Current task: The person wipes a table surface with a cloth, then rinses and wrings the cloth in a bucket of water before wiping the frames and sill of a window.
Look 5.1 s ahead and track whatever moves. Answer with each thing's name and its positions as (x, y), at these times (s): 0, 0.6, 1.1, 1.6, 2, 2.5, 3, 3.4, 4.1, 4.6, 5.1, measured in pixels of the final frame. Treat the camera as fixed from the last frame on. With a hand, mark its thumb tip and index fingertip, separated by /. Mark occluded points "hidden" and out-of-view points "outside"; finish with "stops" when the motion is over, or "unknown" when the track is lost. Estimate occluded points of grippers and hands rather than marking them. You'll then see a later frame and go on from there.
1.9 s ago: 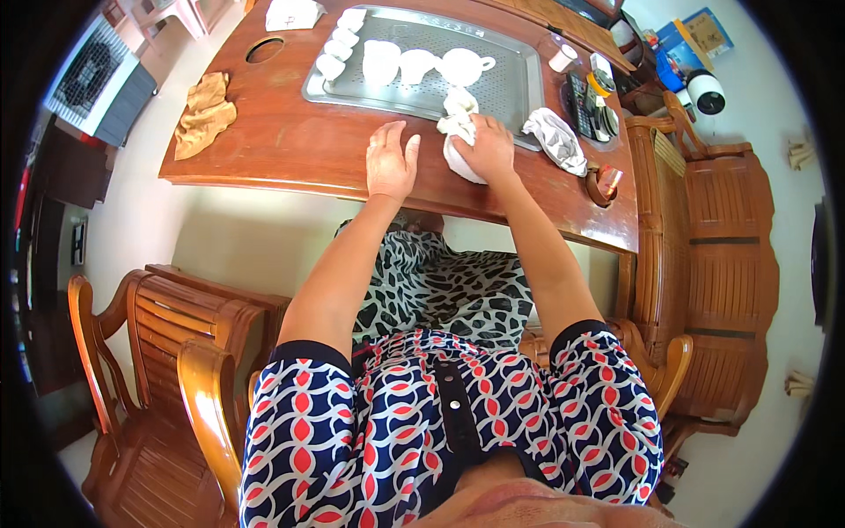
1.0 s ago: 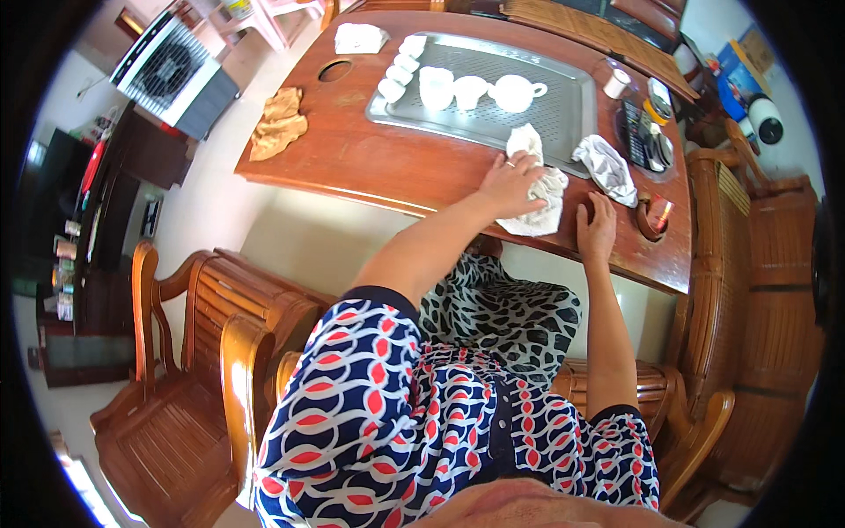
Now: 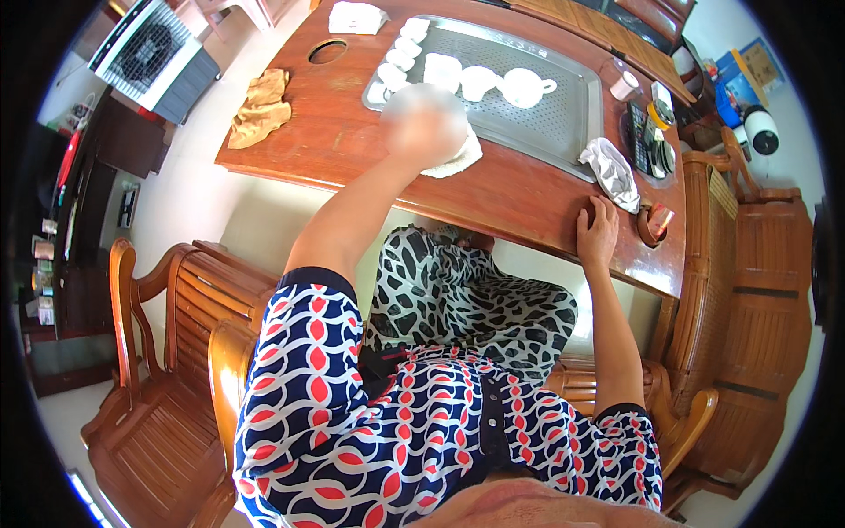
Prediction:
white wiping cloth: (452, 148) (555, 190) (345, 173) (317, 157) (468, 211) (384, 187) (255, 149) (369, 169) (532, 211) (531, 208) (645, 260)
left hand: (459, 137)/(443, 110) (565, 208)/(565, 176) (356, 187)/(331, 163) (324, 153)/(281, 173) (483, 214)/(461, 206) (381, 170)/(390, 172) (255, 136)/(265, 139) (377, 152)/(386, 154) (541, 195)/(536, 222) (518, 215)/(507, 219) (536, 194)/(540, 162)
right hand: (585, 210)/(594, 198) (580, 204)/(584, 188) (594, 215)/(598, 202) (590, 209)/(595, 197) (586, 208)/(592, 196) (586, 208)/(592, 195) (593, 215)/(599, 203) (595, 203)/(602, 191) (542, 222)/(532, 224) (538, 201)/(526, 203) (653, 257)/(649, 264)

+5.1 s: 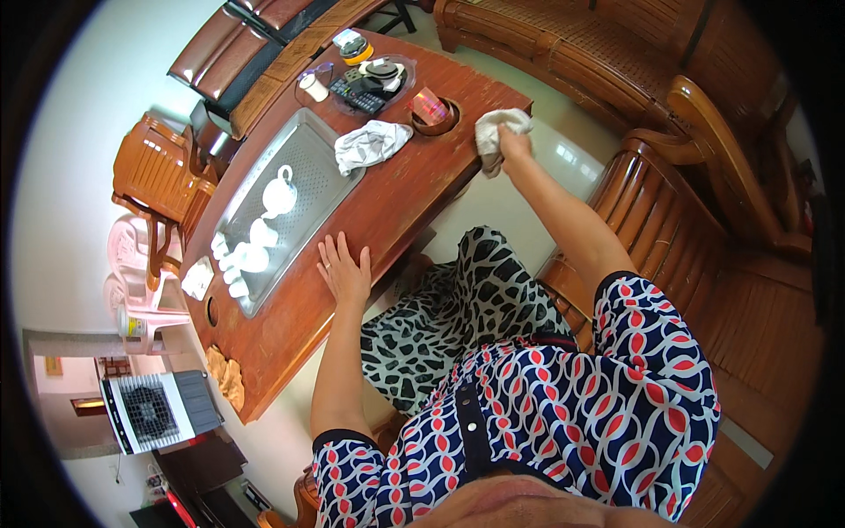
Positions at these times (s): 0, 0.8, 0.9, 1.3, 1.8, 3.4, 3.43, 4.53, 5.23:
white wiping cloth: (499, 133) (519, 114) (520, 114) (496, 93) (473, 74) (350, 248) (355, 246) (334, 238) (288, 303)
left hand: (365, 250)/(339, 233) (361, 257)/(336, 242) (360, 258)/(336, 242) (364, 263)/(337, 246) (368, 269)/(341, 250) (281, 348)/(259, 357) stops
right hand: (498, 124)/(508, 128) (508, 106)/(522, 100) (506, 107)/(519, 102) (477, 82)/(495, 81) (458, 74)/(468, 75) (350, 275)/(329, 257) (353, 273)/(332, 255) (327, 255)/(315, 237) (279, 318)/(264, 306)

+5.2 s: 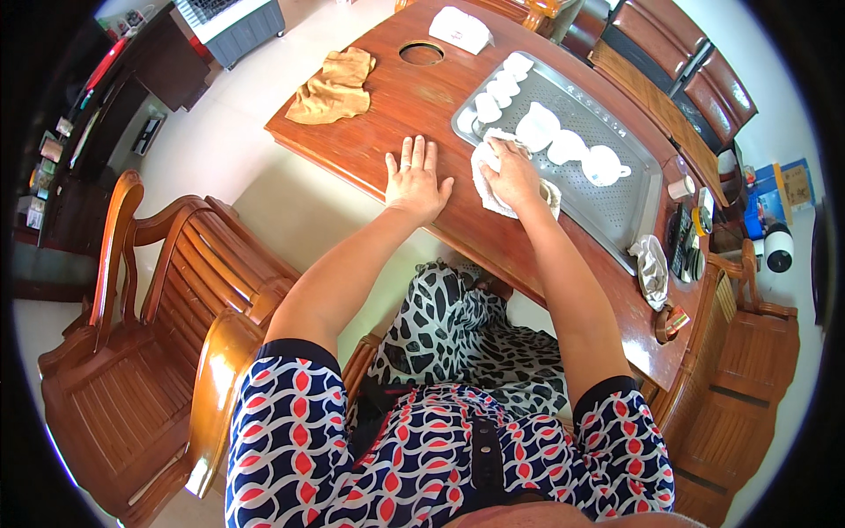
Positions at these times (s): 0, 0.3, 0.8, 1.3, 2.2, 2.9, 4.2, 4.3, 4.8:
white wiping cloth: (508, 177) (542, 196) (610, 257) (611, 255) (534, 199) (571, 216) (618, 290) (624, 285) (629, 254)
crumpled gray-white cloth: (651, 269) (651, 269) (651, 269) (651, 269) (651, 269) (651, 269) (651, 269) (663, 252) (673, 239)
right hand: (486, 165)/(494, 142) (520, 188)/(528, 167) (598, 235)/(614, 227) (599, 232)/(612, 234) (509, 183)/(525, 167) (553, 206)/(564, 188) (626, 272)/(631, 267) (636, 267)/(642, 262) (631, 236)/(644, 227)

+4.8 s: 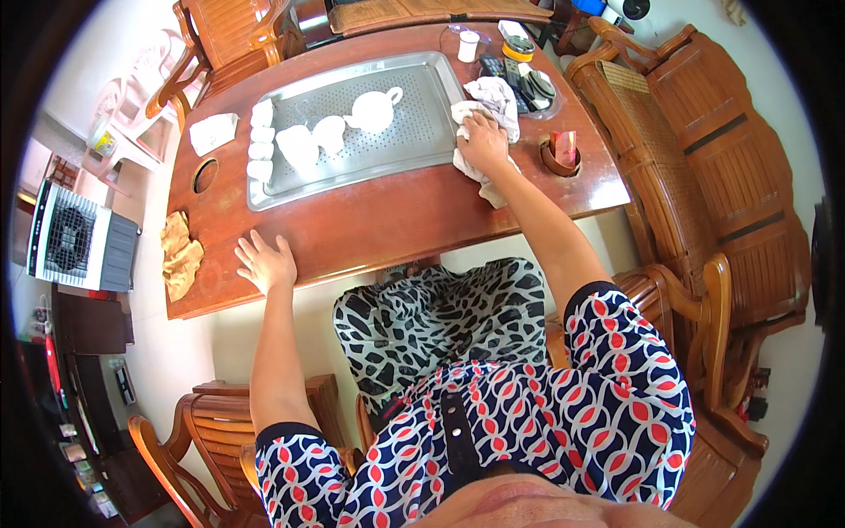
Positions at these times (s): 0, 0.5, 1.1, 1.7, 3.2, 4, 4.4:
white wiping cloth: (475, 152) (431, 205) (508, 183) (391, 237) (383, 241) (399, 221) (395, 218)
tan cloth: (180, 255) (180, 255) (180, 255) (180, 255) (180, 255) (238, 227) (257, 230)
crumpled gray-white cloth: (495, 103) (508, 148) stops
right hand: (461, 138)/(467, 119) (417, 201)/(404, 187) (502, 161)/(495, 138) (360, 214)/(353, 193) (346, 224)/(338, 199) (374, 232)/(365, 210) (372, 231)/(365, 210)

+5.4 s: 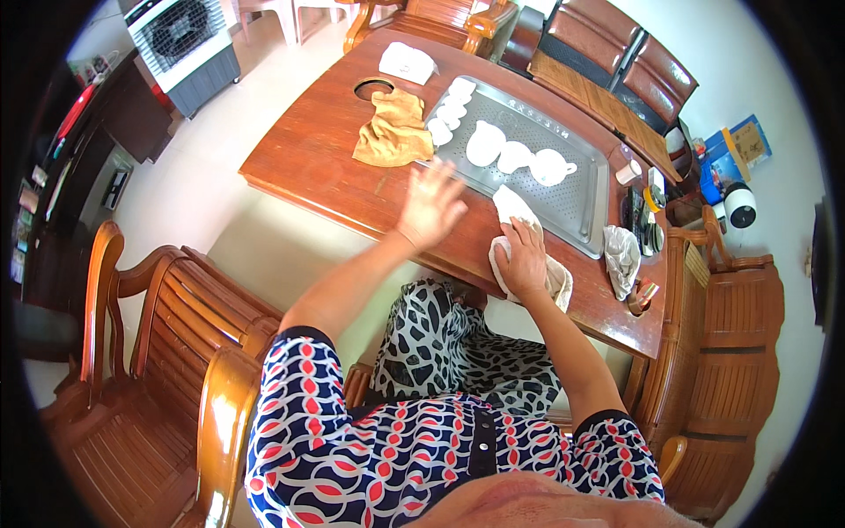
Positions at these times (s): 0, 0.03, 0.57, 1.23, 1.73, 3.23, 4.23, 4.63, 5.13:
white wiping cloth: (528, 251) (527, 253) (518, 249) (272, 162) (243, 167) (309, 217) (481, 265) (477, 263) (596, 317)
left hand: (460, 207)/(461, 181) (473, 222)/(473, 193) (520, 296)/(532, 263) (279, 161)/(257, 150) (254, 163)/(230, 165) (321, 195)/(337, 191) (490, 249)/(498, 274) (493, 248)/(494, 274) (558, 275)/(567, 253)
right hand: (500, 247)/(507, 225) (500, 248)/(507, 226) (574, 273)/(576, 264) (524, 256)/(530, 238) (524, 258)/(530, 238) (518, 249)/(526, 231) (498, 266)/(487, 263) (496, 262)/(495, 261) (614, 317)/(614, 318)

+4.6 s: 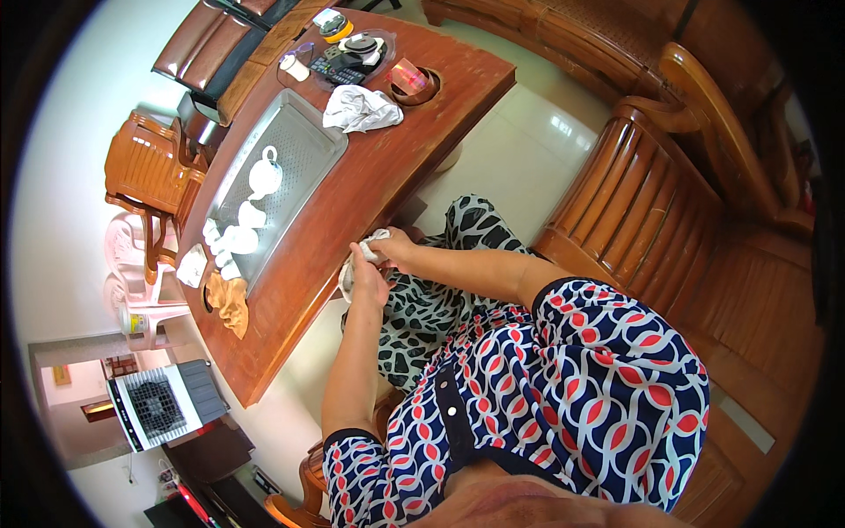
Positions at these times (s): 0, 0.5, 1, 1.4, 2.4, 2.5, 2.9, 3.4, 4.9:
white wiping cloth: (360, 261) (476, 127) (482, 115) (517, 44) (488, 63) (471, 58) (498, 73) (580, 96) (633, 218)
left hand: (348, 243)/(380, 242) (386, 198)/(366, 177) (400, 211)/(376, 168) (397, 209)/(376, 166) (401, 212)/(382, 170) (400, 214)/(381, 172) (402, 217)/(386, 176) (423, 189)/(411, 151) (398, 244)/(383, 206)
right hand: (364, 244)/(367, 237) (486, 105)/(488, 103) (471, 119)/(493, 96) (513, 34)/(525, 21) (478, 68)/(484, 48) (459, 66)/(466, 49) (475, 69)/(484, 58) (580, 90)/(583, 71) (613, 232)/(610, 205)

